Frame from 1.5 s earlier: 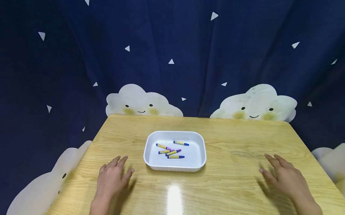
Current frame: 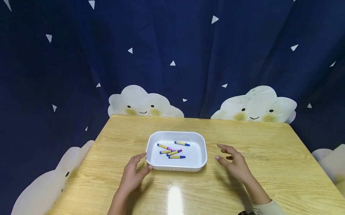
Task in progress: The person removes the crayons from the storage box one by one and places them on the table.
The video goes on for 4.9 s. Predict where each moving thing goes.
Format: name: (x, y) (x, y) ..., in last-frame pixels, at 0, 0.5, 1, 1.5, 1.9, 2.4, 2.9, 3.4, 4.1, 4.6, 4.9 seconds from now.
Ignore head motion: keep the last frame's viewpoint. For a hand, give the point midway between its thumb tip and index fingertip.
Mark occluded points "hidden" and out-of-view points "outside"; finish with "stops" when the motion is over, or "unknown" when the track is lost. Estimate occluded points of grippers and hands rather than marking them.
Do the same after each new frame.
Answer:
blue crayon with yellow wrapper: (182, 143) (182, 143) (182, 143) (182, 143) (182, 143) (181, 144) (180, 148) (179, 144) (196, 142) (216, 140) (221, 141)
left hand: (150, 159) (153, 156) (154, 154) stops
right hand: (218, 151) (205, 147) (196, 142) (186, 139) (185, 140) (184, 147) (184, 150) (182, 145) (199, 142) (219, 141) (224, 141)

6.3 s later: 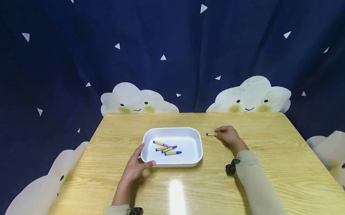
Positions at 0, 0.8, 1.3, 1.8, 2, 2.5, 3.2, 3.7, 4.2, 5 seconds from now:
indigo crayon with yellow wrapper: (173, 153) (173, 153) (173, 153) (173, 153) (173, 153) (173, 153) (173, 153) (174, 154) (169, 151) (178, 147)
right hand: (217, 132) (210, 131) (198, 136) (185, 140) (182, 143) (176, 148) (174, 152) (177, 155) (172, 152) (181, 148)

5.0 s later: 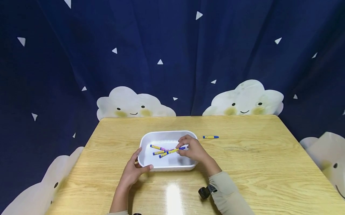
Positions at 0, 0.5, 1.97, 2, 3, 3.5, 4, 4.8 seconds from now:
indigo crayon with yellow wrapper: (176, 150) (185, 148) (213, 144) stops
right hand: (179, 150) (188, 147) (216, 142) (216, 142) (212, 140) (200, 137) (186, 139) (171, 147)

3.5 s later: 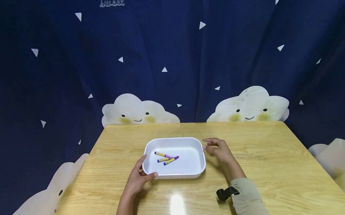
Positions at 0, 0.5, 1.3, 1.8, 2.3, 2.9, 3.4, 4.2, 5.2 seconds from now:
purple crayon with yellow wrapper: (171, 161) (171, 161) (171, 161) (171, 160) (170, 159) (175, 154) (184, 151) (206, 152) (217, 156)
right hand: (205, 143) (190, 145) (176, 153) (177, 158) (176, 158) (181, 153) (190, 152) (213, 151) (223, 156)

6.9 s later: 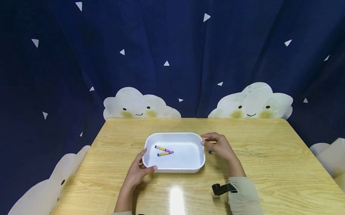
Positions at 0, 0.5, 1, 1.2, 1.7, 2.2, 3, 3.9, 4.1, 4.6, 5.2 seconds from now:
mauve crayon with yellow wrapper: (165, 153) (165, 153) (165, 153) (165, 153) (166, 154) (167, 155) (174, 150) (194, 152) (200, 152) (213, 153) (222, 157)
right hand: (203, 140) (185, 141) (170, 146) (169, 150) (170, 154) (171, 155) (178, 151) (199, 152) (205, 152) (217, 154) (226, 156)

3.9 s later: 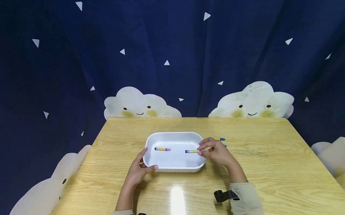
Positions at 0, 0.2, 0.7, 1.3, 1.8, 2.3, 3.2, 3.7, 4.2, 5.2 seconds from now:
mauve crayon with yellow wrapper: (195, 152) (200, 152) (213, 152) (222, 156) (223, 159) (220, 161) stops
right hand: (199, 152) (205, 152) (218, 153) (227, 156) (227, 159) (224, 160) (220, 147) (194, 141) (173, 140) (166, 151)

